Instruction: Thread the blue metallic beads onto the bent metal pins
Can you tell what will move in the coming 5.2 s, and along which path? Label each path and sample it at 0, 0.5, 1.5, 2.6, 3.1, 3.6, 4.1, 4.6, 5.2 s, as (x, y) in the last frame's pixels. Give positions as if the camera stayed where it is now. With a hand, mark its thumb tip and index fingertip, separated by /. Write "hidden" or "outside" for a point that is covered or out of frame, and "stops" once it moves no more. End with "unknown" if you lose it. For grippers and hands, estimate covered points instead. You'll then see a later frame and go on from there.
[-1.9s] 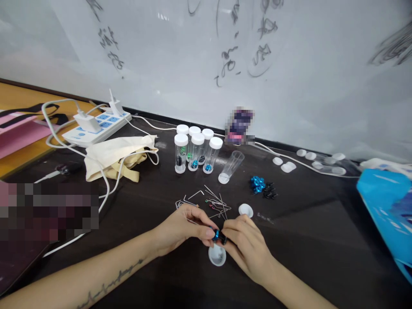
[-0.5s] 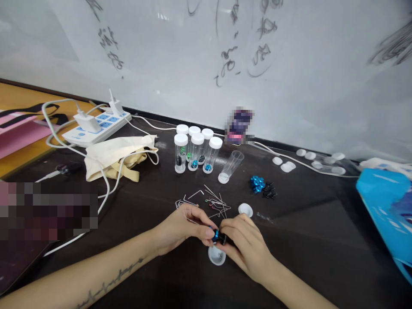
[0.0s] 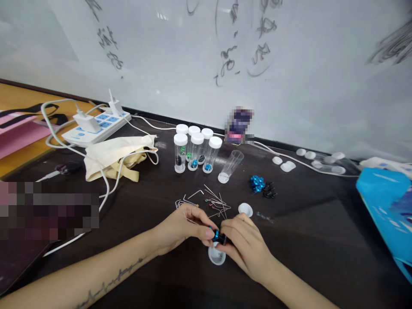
right hand: (222, 245)/(220, 240) (221, 247)/(221, 243) (222, 249)/(225, 250) (221, 247)/(220, 240) (221, 248)/(221, 241) (222, 251)/(221, 245) (222, 248)/(222, 245) (221, 240)/(221, 237) (220, 243)/(220, 238)

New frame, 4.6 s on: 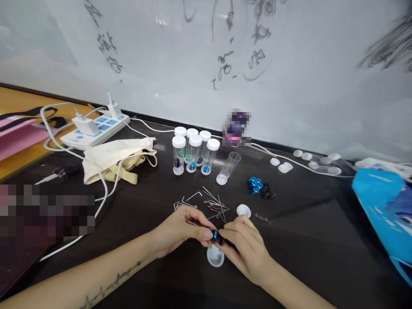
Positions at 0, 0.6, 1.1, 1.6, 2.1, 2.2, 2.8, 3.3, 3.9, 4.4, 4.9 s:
right hand: (220, 242)/(219, 238) (219, 245)/(219, 239) (222, 248)/(219, 243) (223, 251)/(218, 238) (222, 251)/(220, 242) (222, 248)/(221, 244) (222, 247)/(220, 245) (220, 244)/(218, 238) (218, 244)/(219, 237) (218, 247)/(220, 239) (221, 249)/(221, 244)

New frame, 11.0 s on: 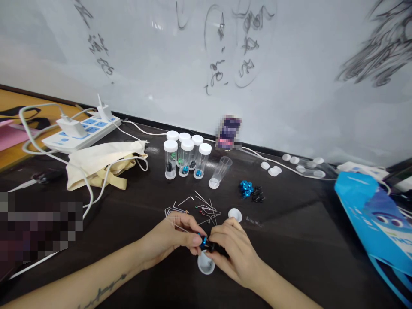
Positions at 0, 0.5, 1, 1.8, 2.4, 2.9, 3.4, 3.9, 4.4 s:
right hand: (210, 253)/(209, 244) (210, 257)/(209, 246) (209, 253)/(209, 248) (208, 252)/(210, 249) (209, 258)/(207, 247) (211, 260)/(210, 254) (207, 256)/(207, 247) (209, 259)/(208, 250) (208, 248)/(207, 241)

